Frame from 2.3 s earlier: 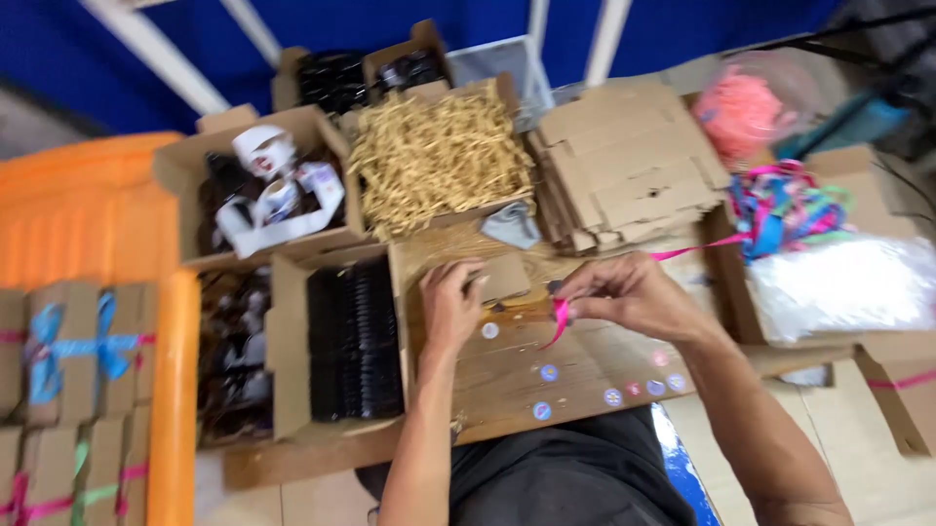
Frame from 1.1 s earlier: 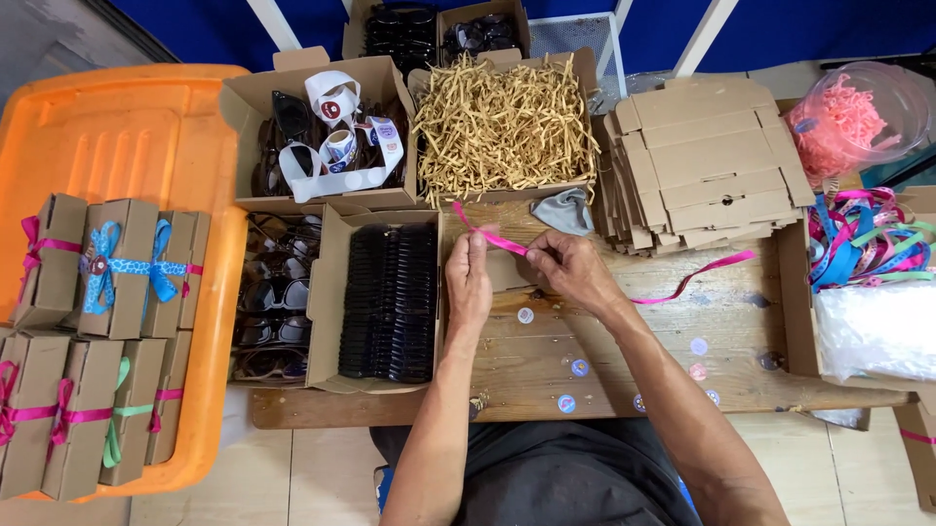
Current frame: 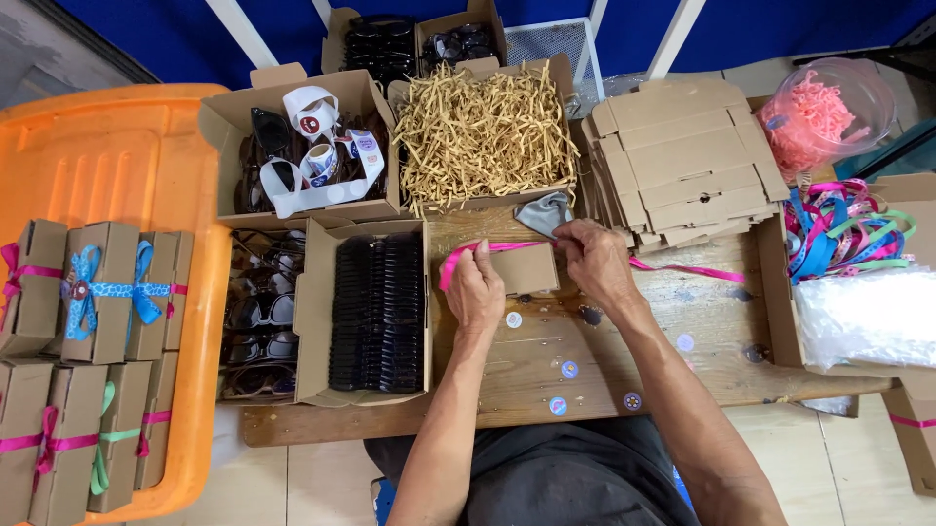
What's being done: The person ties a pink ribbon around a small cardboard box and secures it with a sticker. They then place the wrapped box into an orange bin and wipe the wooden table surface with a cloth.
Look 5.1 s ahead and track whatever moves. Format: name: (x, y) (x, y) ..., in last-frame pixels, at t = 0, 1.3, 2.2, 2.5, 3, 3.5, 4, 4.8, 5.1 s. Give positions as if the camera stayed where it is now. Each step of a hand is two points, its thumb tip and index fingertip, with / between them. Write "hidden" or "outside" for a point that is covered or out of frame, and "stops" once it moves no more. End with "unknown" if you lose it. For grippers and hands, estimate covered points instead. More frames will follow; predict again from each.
pink ribbon: (585, 251) (514, 312) (518, 340) (520, 340) (519, 342) (502, 343) stops
left hand: (486, 247)/(481, 260) (491, 248)/(499, 240) (491, 244)/(496, 240) (482, 244)/(485, 240) stops
right hand: (562, 243)/(553, 239) (527, 334)/(513, 325) (516, 296)/(520, 280) (518, 291)/(521, 266) (516, 321)/(515, 317) (500, 373)/(504, 350) (504, 382)/(503, 372) (503, 424)/(496, 416) (501, 426)/(493, 419)

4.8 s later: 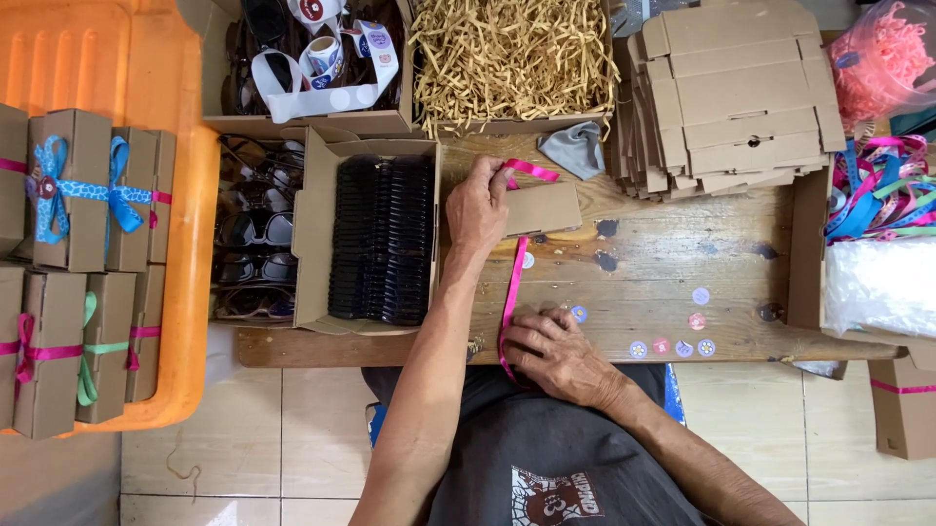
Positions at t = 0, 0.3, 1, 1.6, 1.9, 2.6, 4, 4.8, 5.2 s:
small brown cardboard box: (537, 209) (536, 210) (537, 211) (526, 215) (526, 215) (526, 215) (526, 215) (529, 212) (519, 217)
pink ribbon: (515, 278) (514, 279) (516, 275) (522, 220) (514, 185) (510, 194) (516, 211) stops
left hand: (509, 171)/(504, 167) (509, 169)/(504, 168) (507, 170)/(506, 170) (500, 167)/(501, 170) (504, 147)/(507, 147) (517, 148)/(509, 133) (533, 165)/(519, 137) (503, 199)/(510, 187) (498, 207)/(498, 191)
right hand: (511, 364)/(502, 355) (508, 366)/(500, 358) (511, 367)/(502, 369) (513, 163)/(515, 175) (511, 176)/(513, 184) (516, 180)/(518, 185) (532, 134)/(544, 124) (517, 150)/(523, 143) (501, 192)/(500, 196)

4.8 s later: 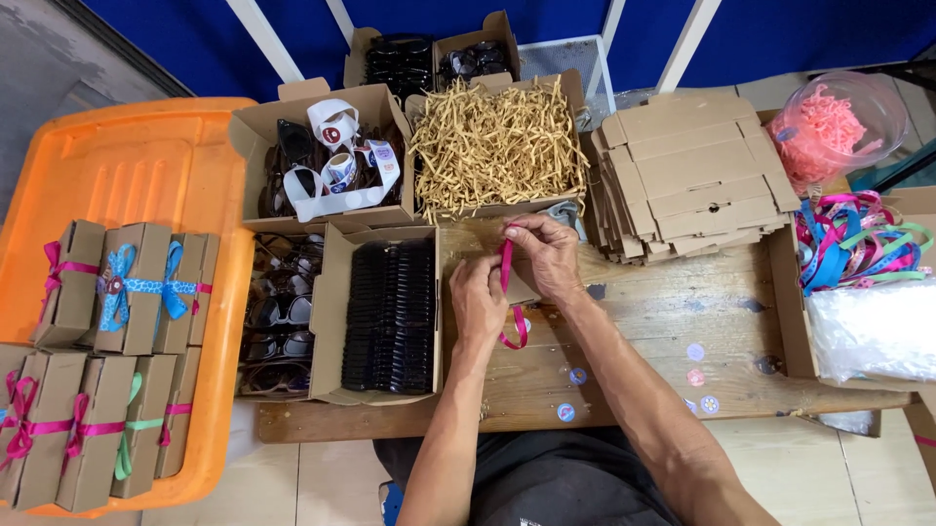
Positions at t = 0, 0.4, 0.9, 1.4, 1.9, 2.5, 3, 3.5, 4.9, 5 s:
small brown cardboard box: (519, 282) (511, 287) (520, 280) (521, 279) (523, 278) (516, 281) (514, 292) (512, 301) stops
pink ribbon: (507, 281) (496, 280) (513, 268) (507, 259) (508, 247) (508, 248) (522, 257) stops
left hand: (496, 272)/(502, 261) (492, 279)/(492, 265) (497, 282)/(503, 271) (522, 282)/(509, 277) (521, 278)/(509, 281) (512, 280)/(506, 279) (531, 318)/(500, 269) (499, 276)/(515, 277) (515, 275)/(511, 254) (516, 276)/(512, 255)
right hand: (500, 230)/(505, 224) (480, 267)/(479, 270) (499, 237)/(501, 236) (490, 210)/(495, 206) (507, 225)/(544, 176) (510, 269)/(510, 267) (521, 271)/(527, 274) (519, 273)/(527, 274) (519, 273)/(527, 273) (515, 273)/(518, 273)

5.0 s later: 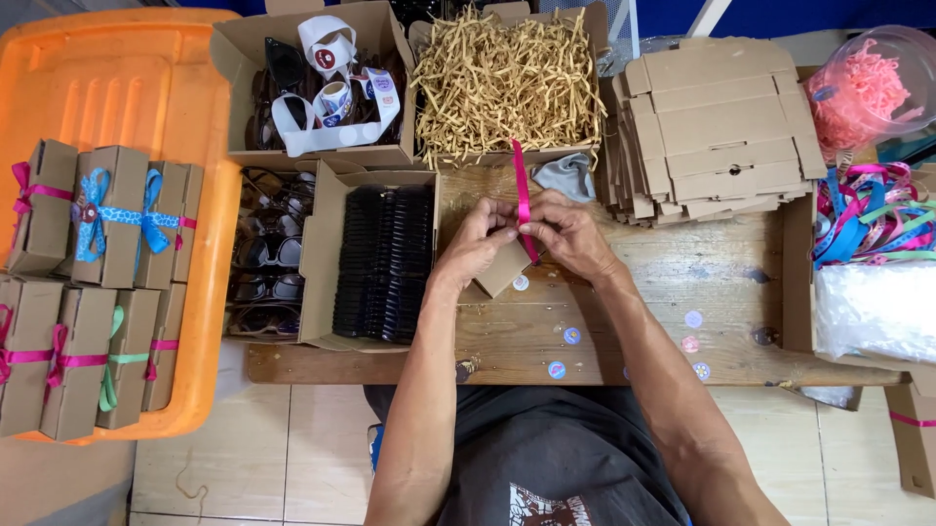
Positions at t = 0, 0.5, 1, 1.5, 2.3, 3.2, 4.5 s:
pink ribbon: (524, 213) (544, 227) (516, 228) (522, 224) (523, 232) (527, 247) (527, 241)
left hand: (518, 229)/(515, 207) (523, 233)/(515, 216) (518, 240)/(517, 221) (518, 240)/(513, 214) (518, 254)/(510, 228) (511, 240)/(508, 205) (502, 235)/(509, 214)
right hand: (518, 226)/(521, 225) (542, 242)/(558, 222) (522, 236)/(525, 230) (522, 232)/(526, 227) (533, 234)/(527, 240) stops

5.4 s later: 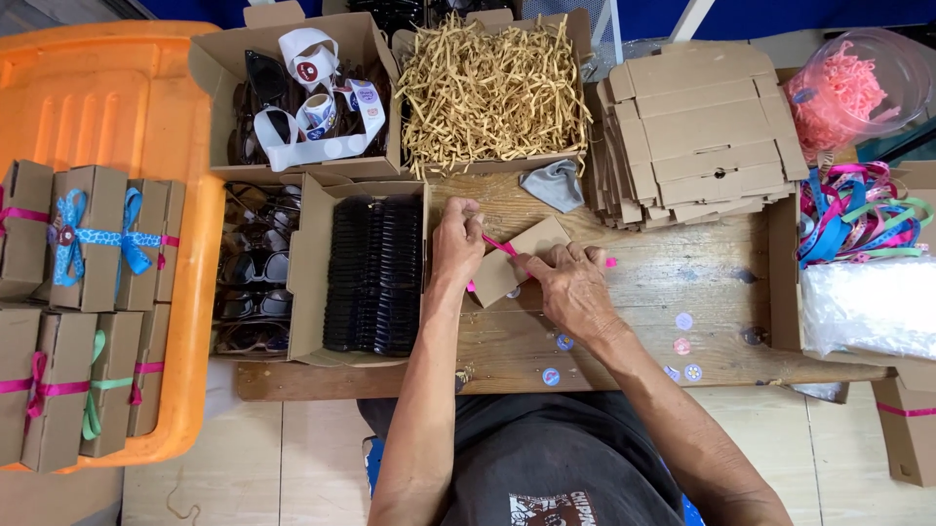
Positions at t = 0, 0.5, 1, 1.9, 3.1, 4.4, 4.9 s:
pink ribbon: (507, 250) (509, 249) (510, 249) (508, 249) (520, 252) (525, 267) (524, 258)
left hand: (480, 217)/(480, 207) (499, 221)/(496, 244) (500, 242)/(501, 246) (492, 246)/(488, 247) (511, 259)/(521, 248) (512, 257)/(506, 236) (515, 257)/(509, 237)
right hand: (544, 277)/(523, 266) (542, 279)/(518, 261) (531, 276)/(516, 264) (532, 277)/(518, 271) (536, 276)/(521, 273) (525, 250)/(527, 241) (535, 276)/(541, 272)

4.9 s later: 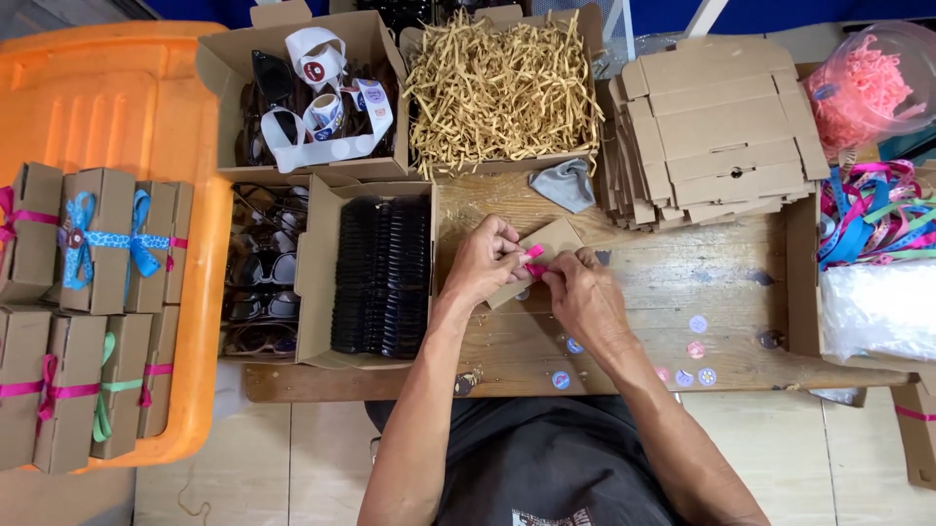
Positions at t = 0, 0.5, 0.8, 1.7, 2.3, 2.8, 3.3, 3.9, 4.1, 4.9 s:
pink ribbon: (534, 262) (533, 265) (533, 262) (536, 262) (535, 265) (538, 270) (543, 280) (533, 268) (529, 266) (523, 280)
right hand: (545, 280)/(551, 275) (547, 274)/(549, 275) (549, 273)/(538, 270) (542, 276)/(533, 270) (546, 285)/(531, 263) (555, 288)/(548, 278) (544, 282)/(533, 273) (537, 255)/(527, 253) (534, 253)/(534, 248) (538, 255)/(530, 245)

